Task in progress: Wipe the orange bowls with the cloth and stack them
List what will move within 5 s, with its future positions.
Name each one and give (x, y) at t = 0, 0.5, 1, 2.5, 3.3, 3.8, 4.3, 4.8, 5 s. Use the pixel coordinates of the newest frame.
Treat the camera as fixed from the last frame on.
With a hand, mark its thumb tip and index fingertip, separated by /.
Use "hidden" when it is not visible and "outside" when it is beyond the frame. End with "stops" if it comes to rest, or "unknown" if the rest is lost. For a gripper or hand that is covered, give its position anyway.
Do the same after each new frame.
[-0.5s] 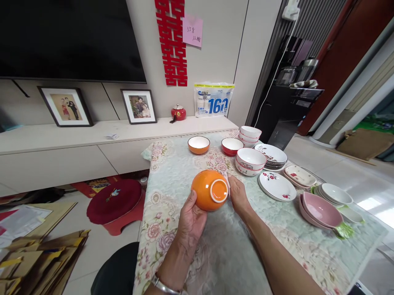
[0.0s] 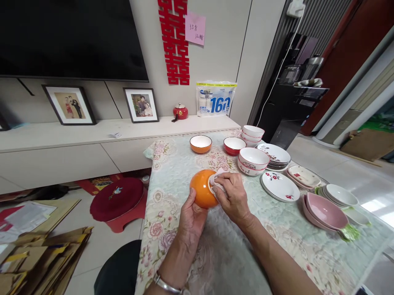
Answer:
orange bowl with white inside: (205, 188) (207, 189) (207, 190) (207, 189) (206, 189) (219, 191) (220, 197) (223, 195) (226, 198)
pale pink cloth: (215, 179) (215, 184) (219, 186) (220, 181) (212, 188) (233, 180) (228, 183) (238, 179) (239, 180)
left hand: (195, 187)/(201, 179) (199, 187)/(203, 179) (199, 187)/(203, 180) (198, 187)/(202, 180) (201, 187)/(205, 182) (217, 196)/(216, 192) (221, 200)/(218, 201) (212, 195)/(216, 190) (215, 195)/(215, 198)
right hand: (218, 186)/(214, 182) (217, 188)/(214, 184) (221, 188)/(218, 184) (223, 186)/(220, 183) (214, 194)/(209, 192) (233, 172)/(229, 174) (227, 181)/(223, 173) (237, 170)/(229, 175) (236, 171)/(234, 177)

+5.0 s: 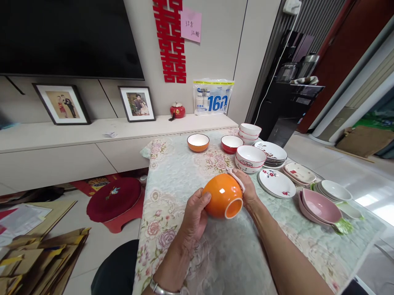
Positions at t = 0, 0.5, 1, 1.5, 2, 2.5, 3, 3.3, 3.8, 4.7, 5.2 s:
orange bowl with white inside: (223, 196) (218, 201) (219, 199) (218, 190) (220, 196) (222, 197) (208, 187) (208, 188) (219, 189) (212, 201) (222, 198)
pale pink cloth: (236, 178) (226, 187) (229, 181) (236, 177) (232, 180) (232, 179) (219, 179) (215, 180) (236, 177) (218, 187) (234, 179)
left hand: (212, 193)/(212, 195) (221, 199)/(213, 206) (215, 198)/(209, 204) (204, 191)/(207, 187) (215, 197)/(209, 202) (221, 200)/(212, 206) (208, 190)/(204, 194) (211, 191)/(206, 194) (211, 196)/(212, 192) (225, 202)/(216, 205) (222, 205)/(212, 207)
right hand: (233, 169)/(231, 175) (222, 182)/(219, 182) (228, 177)/(224, 173) (234, 167)/(227, 171) (230, 172)/(225, 173) (231, 171)/(225, 175) (220, 177)/(214, 168) (217, 183)/(212, 169) (230, 167)/(224, 174) (217, 189)/(210, 182) (232, 170)/(229, 177)

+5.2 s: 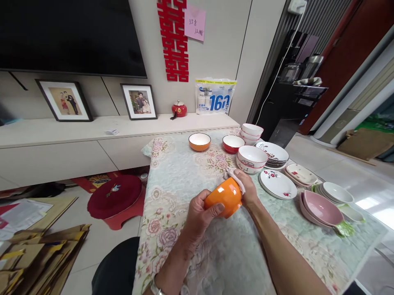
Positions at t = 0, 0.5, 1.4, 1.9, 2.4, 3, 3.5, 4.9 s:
orange bowl with white inside: (223, 197) (226, 200) (221, 194) (205, 187) (216, 188) (216, 195) (221, 192) (214, 190)
pale pink cloth: (236, 179) (238, 180) (234, 177) (213, 181) (230, 178) (224, 179) (238, 177) (227, 177)
left hand: (224, 204)/(213, 207) (220, 200)/(216, 200) (220, 199)/(211, 202) (211, 190)/(205, 193) (216, 195)/(208, 198) (224, 201)/(212, 203) (214, 197)/(213, 192) (215, 195)/(206, 199)
right hand: (234, 170)/(230, 177) (234, 170)/(232, 176) (234, 169)/(232, 178) (215, 184)/(211, 170) (231, 169)/(226, 179) (227, 176)/(220, 168) (233, 167)/(227, 173) (229, 170)/(224, 179)

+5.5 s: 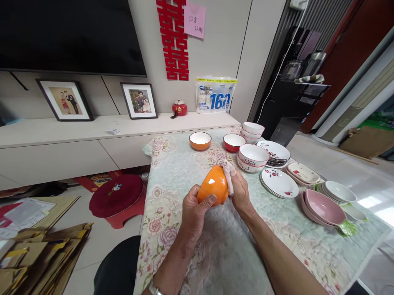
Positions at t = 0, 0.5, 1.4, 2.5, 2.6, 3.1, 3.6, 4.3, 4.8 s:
orange bowl with white inside: (214, 186) (222, 191) (220, 199) (210, 198) (211, 199) (213, 187) (210, 186) (213, 188) (217, 178)
pale pink cloth: (228, 175) (237, 173) (224, 184) (215, 187) (217, 188) (228, 175) (221, 178) (234, 183) (231, 180)
left hand: (215, 195)/(206, 196) (218, 196)/(217, 189) (228, 208)/(220, 206) (224, 202)/(214, 201) (225, 203)/(217, 202) (210, 191)/(204, 192) (212, 192)/(205, 194) (195, 182)/(199, 178) (204, 183)/(204, 177)
right hand: (231, 170)/(222, 164) (236, 166)/(230, 174) (225, 180)/(219, 180) (217, 189)/(211, 183) (217, 191)/(211, 185) (231, 169)/(220, 171) (225, 176)/(218, 165) (229, 168)/(223, 173) (229, 171)/(227, 173)

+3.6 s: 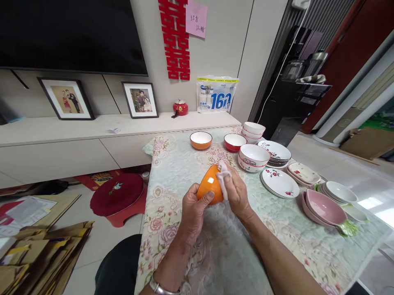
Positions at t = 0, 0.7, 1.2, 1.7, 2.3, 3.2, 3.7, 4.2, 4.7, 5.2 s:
orange bowl with white inside: (211, 185) (214, 187) (218, 178) (212, 184) (215, 190) (206, 183) (204, 181) (205, 182) (206, 180) (210, 181)
pale pink cloth: (222, 177) (236, 182) (232, 179) (207, 204) (214, 189) (209, 198) (207, 196) (209, 198) (212, 193) (210, 195)
left hand: (214, 191)/(206, 194) (196, 182)/(200, 177) (205, 182)/(205, 177) (203, 182)/(206, 175) (205, 183)/(208, 175) (204, 183)/(195, 171) (203, 181)/(195, 171) (201, 181)/(196, 172) (208, 185)/(194, 170) (209, 184)/(198, 171)
right hand: (226, 176)/(219, 165) (230, 168)/(224, 173) (230, 171)/(228, 173) (202, 208)/(207, 210) (222, 180)/(222, 166) (204, 206)/(200, 203) (205, 205)/(201, 202) (207, 206)/(202, 205) (202, 200)/(204, 199) (207, 201)/(205, 202)

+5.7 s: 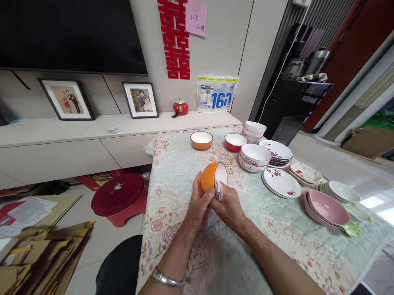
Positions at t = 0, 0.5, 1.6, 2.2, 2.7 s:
pale pink cloth: (219, 190) (211, 187) (213, 192) (216, 185) (213, 194)
left hand: (212, 185)/(201, 170) (205, 181)/(202, 172) stops
right hand: (208, 194)/(210, 198) (217, 201)/(210, 200) (209, 203)/(207, 200) (205, 200)/(206, 196) (211, 203)/(209, 203)

